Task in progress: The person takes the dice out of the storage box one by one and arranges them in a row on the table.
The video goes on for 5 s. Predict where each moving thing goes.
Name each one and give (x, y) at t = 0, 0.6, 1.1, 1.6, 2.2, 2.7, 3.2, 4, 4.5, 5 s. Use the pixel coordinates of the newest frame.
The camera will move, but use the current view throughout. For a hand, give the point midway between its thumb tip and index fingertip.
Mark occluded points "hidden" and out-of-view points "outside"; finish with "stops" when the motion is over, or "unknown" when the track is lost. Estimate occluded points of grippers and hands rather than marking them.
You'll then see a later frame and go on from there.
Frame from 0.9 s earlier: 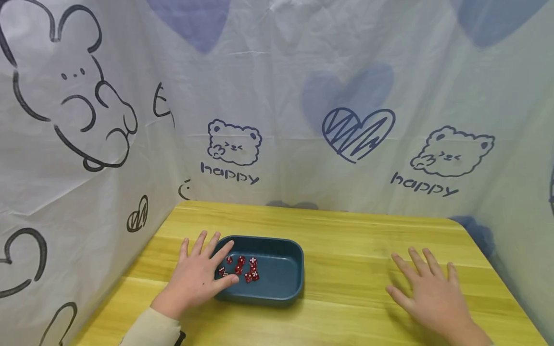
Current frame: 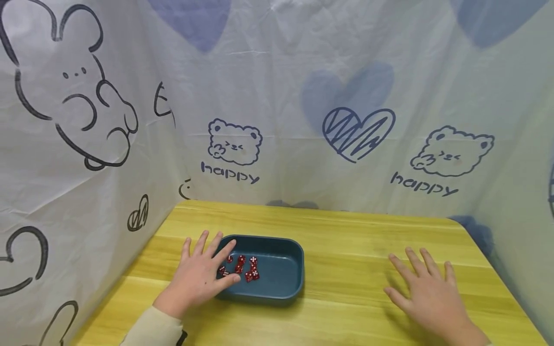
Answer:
right hand: (379, 267) (376, 266) (374, 265) (370, 263) (356, 262) (343, 263) (331, 263) (315, 261) (303, 260) (287, 258)

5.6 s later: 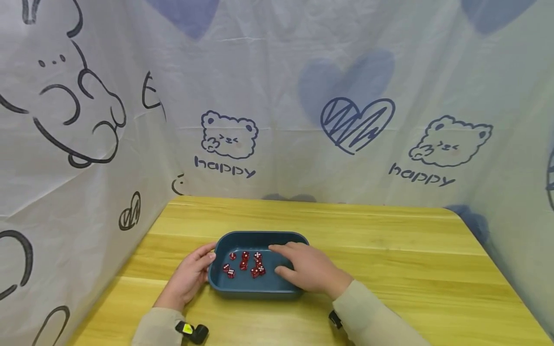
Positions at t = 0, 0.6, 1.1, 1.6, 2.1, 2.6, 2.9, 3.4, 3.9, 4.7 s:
red die with white dots: (261, 270) (261, 270) (261, 270) (264, 272) (262, 275) (260, 271) (259, 268) (267, 260) (283, 250) (306, 247)
right hand: (271, 254) (264, 261) (261, 267) (260, 269) (260, 271) (257, 267) (257, 265) (264, 254) (279, 246) (301, 244)

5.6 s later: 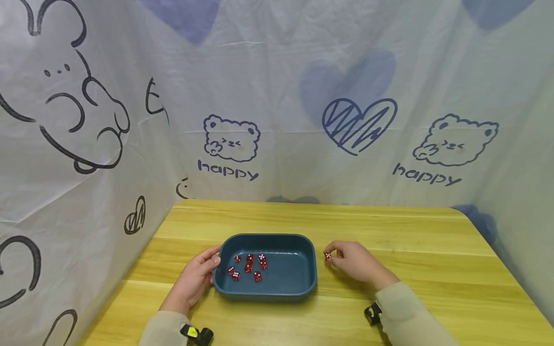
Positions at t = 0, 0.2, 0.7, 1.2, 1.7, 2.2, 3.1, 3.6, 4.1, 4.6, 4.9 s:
right hand: (322, 252) (323, 254) (325, 257) (326, 258) (325, 258) (322, 255) (315, 247) (308, 246) (295, 249) (283, 253) (276, 255)

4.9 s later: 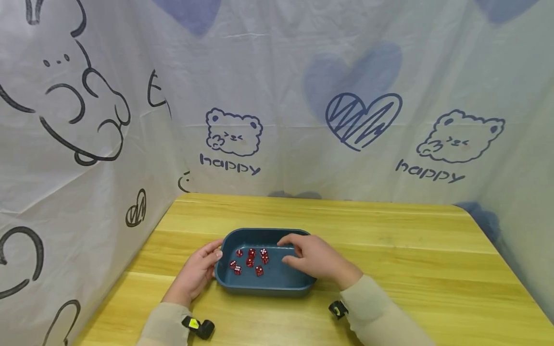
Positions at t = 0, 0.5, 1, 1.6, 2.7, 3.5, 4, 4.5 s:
red die with white dots: (259, 271) (259, 271) (259, 271) (259, 271) (260, 279) (261, 259) (268, 253) (282, 250)
right hand: (277, 250) (268, 256) (261, 259) (258, 265) (260, 275) (258, 255) (266, 248) (278, 245)

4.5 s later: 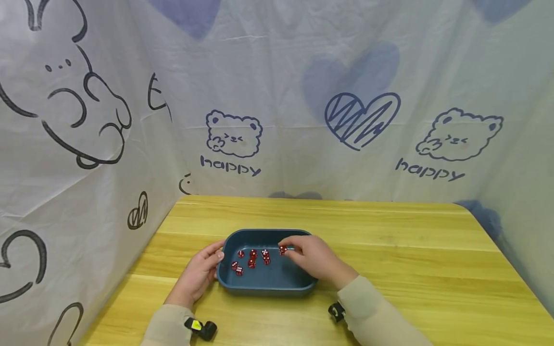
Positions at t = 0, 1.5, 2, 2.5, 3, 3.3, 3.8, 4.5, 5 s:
red die with white dots: (283, 250) (332, 250) (339, 250) (339, 253) (339, 256) stops
right hand: (279, 245) (326, 246) (333, 246) (332, 248) (332, 252) (333, 253) (331, 251) (326, 246) (315, 245)

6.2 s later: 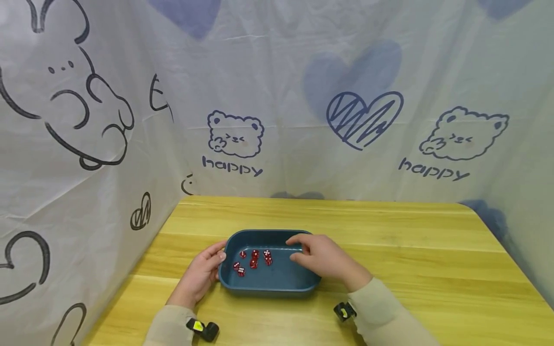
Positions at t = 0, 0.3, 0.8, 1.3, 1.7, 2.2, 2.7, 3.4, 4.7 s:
red die with white dots: (268, 260) (268, 260) (268, 260) (268, 260) (268, 260) (268, 260) (269, 261) (270, 260) (268, 275)
right hand: (285, 247) (281, 247) (276, 250) (270, 252) (266, 255) (266, 258) (266, 257) (267, 259) (267, 271)

